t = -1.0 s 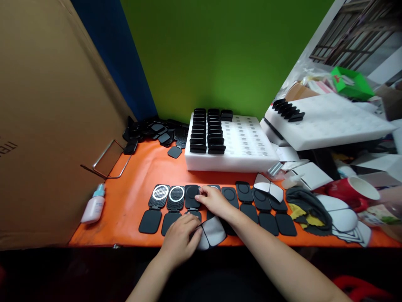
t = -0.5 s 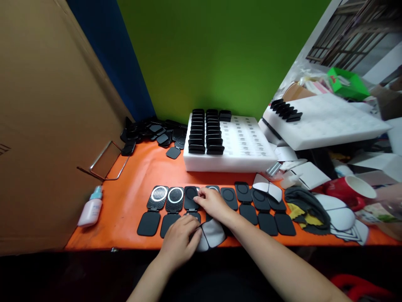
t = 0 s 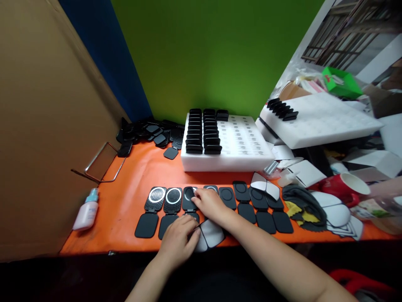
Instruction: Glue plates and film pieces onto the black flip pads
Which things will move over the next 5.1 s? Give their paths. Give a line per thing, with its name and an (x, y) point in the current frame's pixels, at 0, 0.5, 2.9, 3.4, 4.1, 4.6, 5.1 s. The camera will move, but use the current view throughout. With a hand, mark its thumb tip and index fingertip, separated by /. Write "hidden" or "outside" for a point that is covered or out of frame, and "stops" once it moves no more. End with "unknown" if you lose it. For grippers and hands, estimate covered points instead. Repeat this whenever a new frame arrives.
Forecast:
black film sheet with white backing: (265, 186) (265, 186) (303, 142) (233, 222) (221, 209) (218, 203) (219, 212)
black film piece with ring: hidden hidden hidden hidden (258, 199) (258, 184) (239, 187)
left hand: (199, 230)/(199, 233) (200, 229)/(200, 228) (234, 239)/(235, 224) (234, 228)/(233, 223) (216, 213)/(213, 213) (219, 216)/(214, 215) (227, 224)/(226, 223)
right hand: (194, 198)/(196, 200) (216, 189)/(216, 184) (318, 140)/(309, 147) (243, 224)/(235, 219) (276, 197)/(267, 188) (251, 217)/(262, 195) (247, 220)/(247, 193)

